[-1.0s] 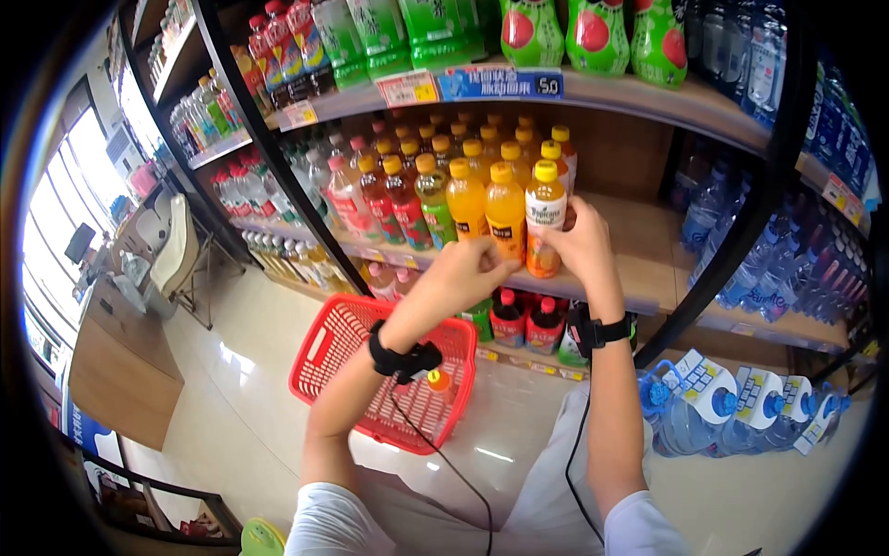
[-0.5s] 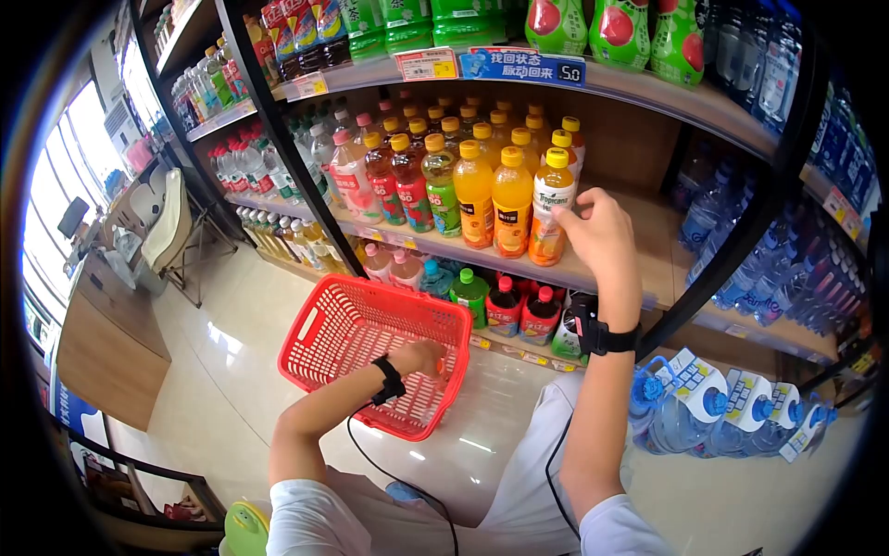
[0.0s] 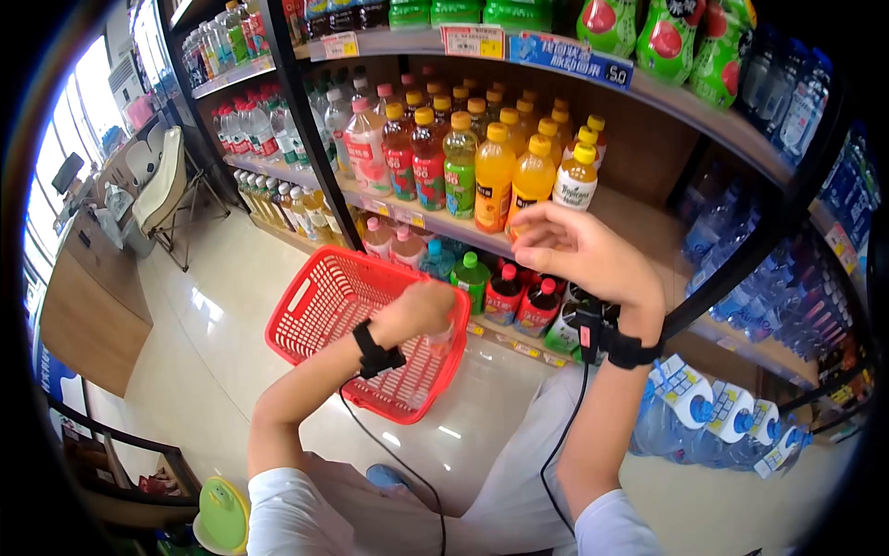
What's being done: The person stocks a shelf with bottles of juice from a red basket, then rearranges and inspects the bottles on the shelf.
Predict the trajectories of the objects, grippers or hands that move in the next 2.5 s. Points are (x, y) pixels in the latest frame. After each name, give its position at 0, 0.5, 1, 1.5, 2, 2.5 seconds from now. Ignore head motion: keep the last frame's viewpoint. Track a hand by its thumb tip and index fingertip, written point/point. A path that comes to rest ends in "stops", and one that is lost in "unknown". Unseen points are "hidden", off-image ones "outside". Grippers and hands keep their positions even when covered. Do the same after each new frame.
pink Tropicana juice bottle with yellow cap: (440, 334) (550, 238) (630, 203) (609, 215) stops
left hand: (443, 316)/(442, 310) (583, 221)/(573, 194) (563, 282)/(539, 269) (565, 325)/(570, 300) (586, 318)/(584, 299) (584, 323)/(567, 303)
right hand: (521, 248)/(519, 221) (570, 259)/(575, 224) (600, 224)/(613, 208) (596, 236)/(612, 214) (620, 239)/(627, 244) (598, 243)/(597, 240)

